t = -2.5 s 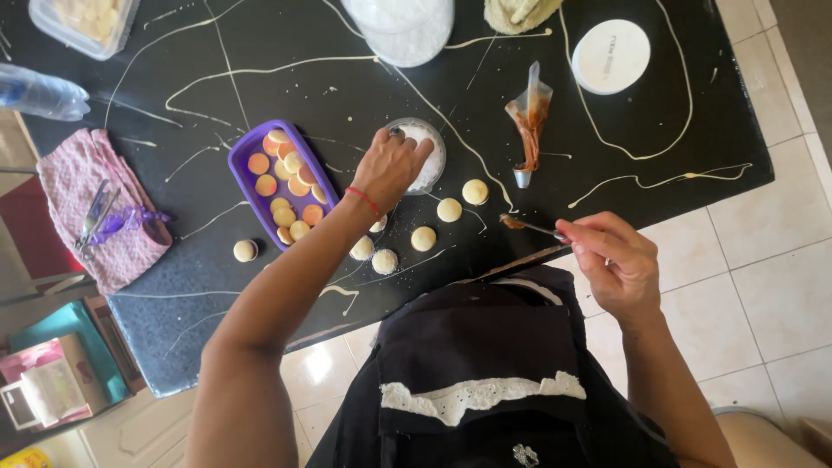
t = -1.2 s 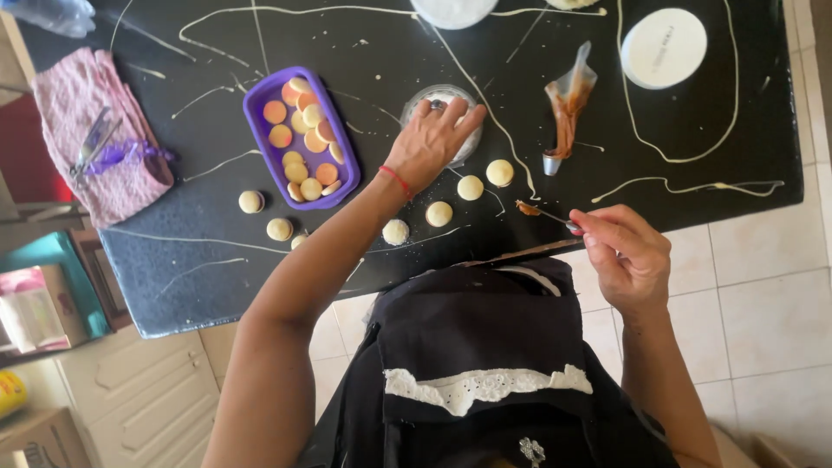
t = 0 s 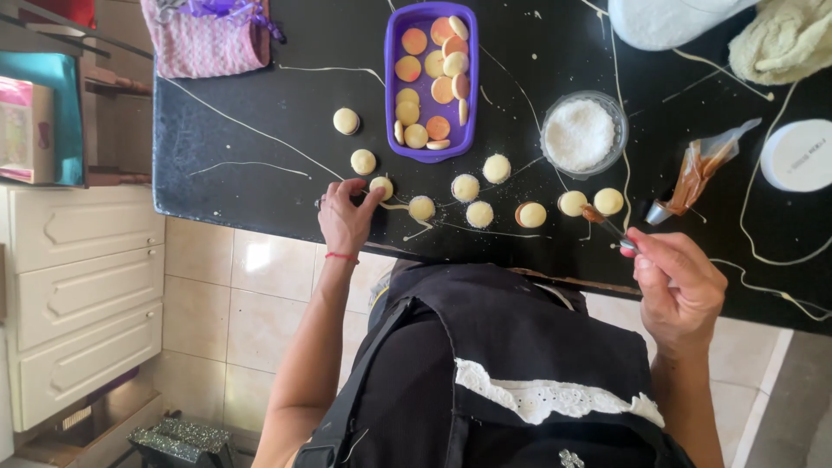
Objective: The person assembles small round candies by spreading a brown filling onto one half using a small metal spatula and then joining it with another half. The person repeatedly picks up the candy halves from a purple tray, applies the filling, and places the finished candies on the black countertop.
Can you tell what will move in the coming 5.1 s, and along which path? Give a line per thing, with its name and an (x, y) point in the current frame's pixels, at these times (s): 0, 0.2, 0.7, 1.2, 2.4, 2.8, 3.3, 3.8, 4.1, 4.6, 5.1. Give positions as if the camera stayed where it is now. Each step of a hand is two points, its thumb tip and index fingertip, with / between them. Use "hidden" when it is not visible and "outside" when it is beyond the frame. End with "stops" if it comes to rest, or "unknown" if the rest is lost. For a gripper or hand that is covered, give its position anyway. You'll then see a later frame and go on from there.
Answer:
small metal spatula: (610, 227) (599, 227) (509, 232) (538, 221) (527, 234) (570, 221) (565, 222) (569, 229) (567, 239) (582, 228) (584, 227)
round yellow sandwich candy: (381, 189) (388, 189) (450, 206) (507, 217) (511, 213) (520, 230) (525, 228) (526, 226) (531, 213) (534, 227) (556, 218)
left hand: (381, 189)/(365, 186) (389, 190)/(377, 189) (437, 208)/(459, 184) (478, 211)/(513, 196) (482, 220)/(524, 177) (492, 234)/(528, 170) (505, 232)/(544, 176) (507, 232)/(539, 175) (514, 214)/(534, 182) (512, 226)/(533, 182) (530, 215)/(557, 185)
right hand: (643, 251)/(632, 236) (634, 252)/(621, 237) (556, 246)/(539, 229) (595, 246)/(580, 228) (596, 248)/(571, 231) (652, 249)/(620, 227) (649, 248)/(613, 227) (645, 252)/(613, 233) (644, 263)/(613, 242) (654, 251)/(623, 235) (649, 256)/(624, 236)

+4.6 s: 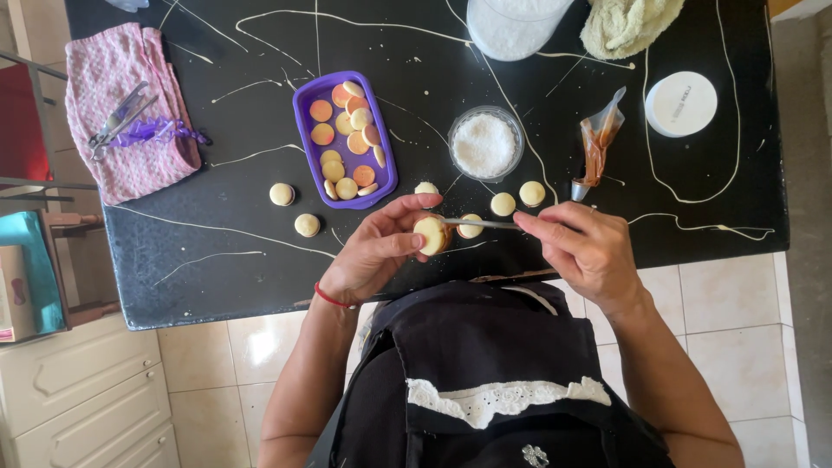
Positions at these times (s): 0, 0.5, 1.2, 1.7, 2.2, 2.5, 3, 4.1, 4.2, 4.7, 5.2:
small metal spatula: (482, 224) (489, 222) (500, 215) (540, 226) (589, 220) (589, 218) (594, 222) (578, 194) (561, 191) (498, 194) (497, 211)
round yellow sandwich candy: (432, 235) (449, 223) (457, 218) (470, 151) hidden hidden hidden (395, 198) (365, 242) (340, 266) (331, 265)
left hand: (424, 241)/(437, 198) (439, 227)/(459, 194) (446, 219)/(464, 193) (471, 160)/(464, 116) (463, 146)/(480, 139) (480, 152)/(495, 144) (477, 157)/(505, 137) (397, 202)/(372, 189) (365, 247)/(342, 238) (349, 270)/(326, 257) (297, 227)/(280, 230)
right hand: (547, 224)/(517, 219) (551, 230)/(523, 220) (562, 227)/(535, 215) (583, 246)/(561, 230) (628, 241)/(612, 226) (630, 241)/(612, 226) (634, 247)/(616, 231) (612, 214)/(597, 200) (595, 209)/(581, 196) (535, 206)/(515, 197) (531, 229)/(513, 214)

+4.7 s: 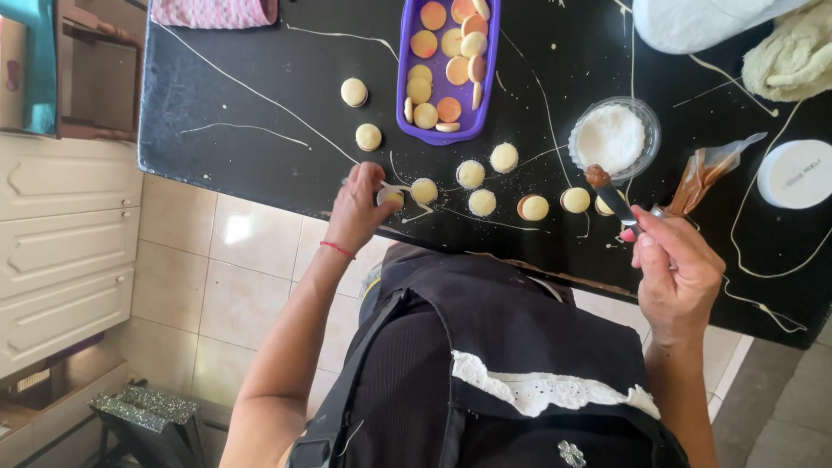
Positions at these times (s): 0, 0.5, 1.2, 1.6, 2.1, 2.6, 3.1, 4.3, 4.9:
small metal spatula: (614, 200) (602, 217) (514, 221) (518, 217) (555, 225) (551, 227) (544, 238) (571, 230) (583, 229)
round yellow sandwich candy: (368, 137) (367, 139) (413, 173) (483, 203) (497, 216) (511, 199) (526, 210) (532, 192) (537, 217)
left hand: (396, 205)/(380, 184) (361, 140)/(339, 134) (409, 182)/(422, 154) (468, 207)/(498, 184) (480, 217)/(518, 199) (494, 201)/(531, 176) (506, 207)/(549, 196) (514, 196)/(549, 161) (525, 220)/(564, 180)
right hand: (648, 230)/(633, 212) (631, 250)/(620, 228) (550, 238)/(541, 221) (555, 231)/(547, 210) (604, 248)/(600, 232) (619, 255)/(599, 231) (604, 261)/(592, 239) (646, 262)/(622, 235) (651, 263)/(631, 237)

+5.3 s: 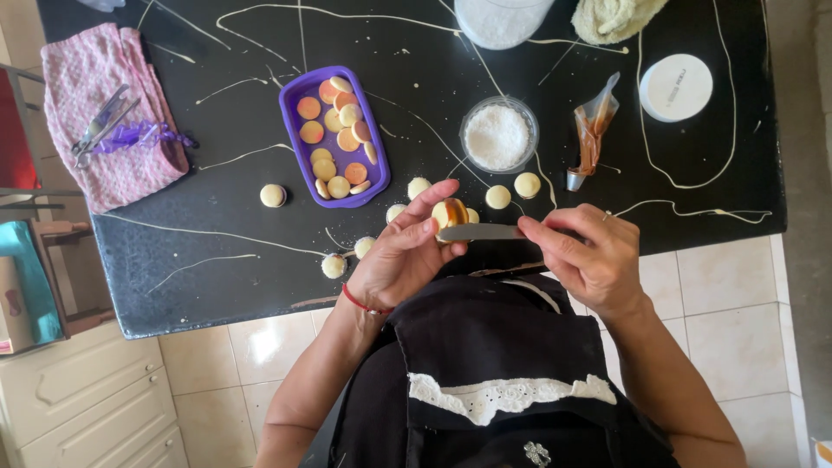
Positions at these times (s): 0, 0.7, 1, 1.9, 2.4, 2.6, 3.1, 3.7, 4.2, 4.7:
small metal spatula: (481, 233) (626, 200) (651, 196) (664, 195) (601, 206) (564, 206) (471, 200) (481, 211) (454, 217) (499, 208)
round yellow sandwich candy: (450, 216) (488, 138) hidden hidden hidden (412, 148) (335, 228) (329, 233) stops
round yellow sandwich candy: (273, 195) (273, 195) (273, 195) (273, 195) (273, 195) (273, 195) (273, 195) (277, 193) (384, 209) (473, 213)
left hand: (434, 226)/(455, 186) (485, 151)/(495, 101) (473, 138)/(494, 122) (478, 150)/(510, 128) (485, 144)/(507, 128) (412, 152)/(400, 121) (331, 231)/(315, 219) (280, 197)/(268, 194) (380, 219)/(384, 193) (463, 216)/(487, 188)
right hand: (545, 234)/(520, 221) (665, 212)/(651, 197) (693, 208)/(678, 196) (708, 208)/(693, 196) (642, 224)/(631, 210) (600, 224)/(586, 211) (506, 210)/(494, 201) (515, 224)/(503, 214) (495, 211)/(478, 203) (542, 204)/(526, 187)

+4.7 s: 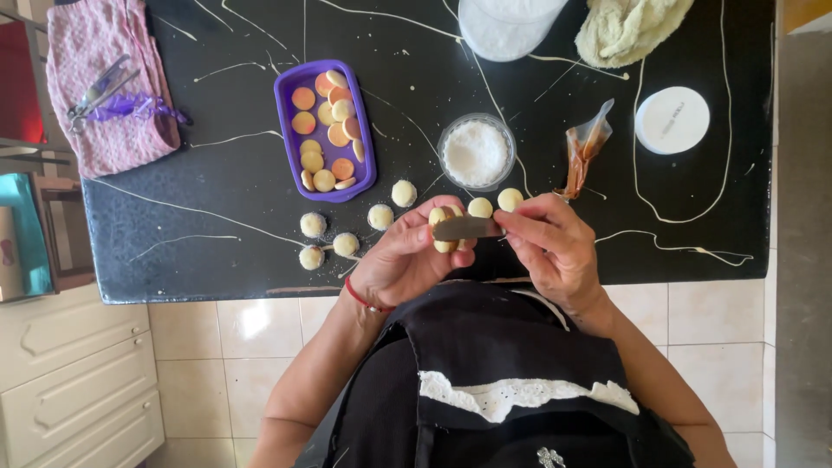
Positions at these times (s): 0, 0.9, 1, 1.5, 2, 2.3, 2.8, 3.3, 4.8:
small metal spatula: (468, 229) (470, 237) (478, 226) (476, 231) (479, 238) (483, 232) (479, 228) (485, 227) (614, 229)
round yellow sandwich candy: (445, 229) (436, 213) (446, 231) (449, 234) (448, 226) (456, 247) (450, 245) (448, 227) (478, 158)
left hand: (433, 232)/(461, 206) (423, 222)/(445, 181) (433, 236)/(458, 191) (436, 232)/(461, 195) (436, 228)/(456, 193) (450, 241)/(472, 208) (442, 242)/(469, 206) (439, 229)/(465, 201) (451, 173)/(483, 134)
right hand: (511, 230)/(496, 212) (542, 239)/(510, 226) (550, 230)/(516, 217) (545, 237)/(518, 224) (548, 248)/(521, 233) (542, 230)/(519, 227) (533, 229)/(510, 221) (545, 234)/(522, 222) (642, 255)/(633, 237)

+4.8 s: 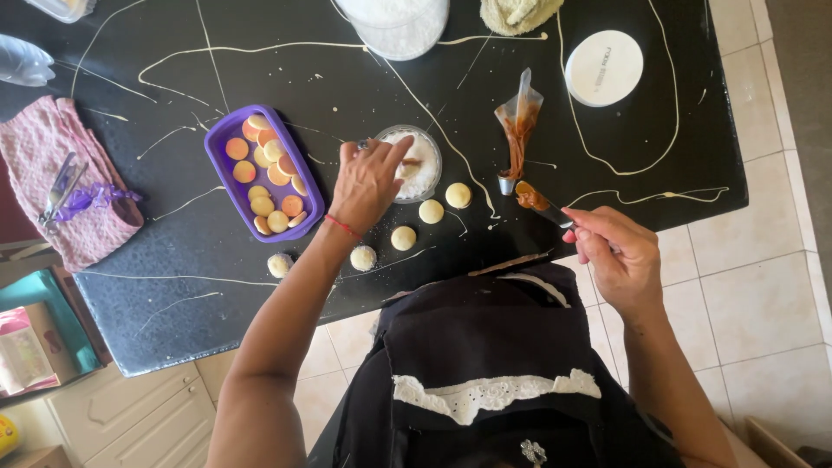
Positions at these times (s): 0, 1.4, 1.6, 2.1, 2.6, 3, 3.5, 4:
small metal spatula: (546, 209) (521, 212) (521, 213) (494, 216) (475, 231) (436, 259) (436, 260) (411, 250)
round yellow sandwich candy: (407, 165) (344, 175) (342, 178) (329, 185) stops
round yellow sandwich candy: (403, 238) (403, 238) (403, 238) (406, 233) (403, 245) (388, 267) (399, 278) (395, 270)
left hand: (395, 181)/(410, 137) (350, 173)/(342, 148) (352, 178)/(347, 144) (416, 233)/(390, 230) (416, 255)/(408, 228) (380, 273)/(404, 247) (384, 282)/(416, 255) (380, 274)/(406, 230)
right hand: (580, 229)/(565, 213) (555, 229)/(539, 215) (554, 230)/(538, 215) (527, 234)/(510, 219) (509, 248)/(493, 235) (470, 265)/(452, 254) (480, 263)/(465, 250) (472, 242)/(445, 237)

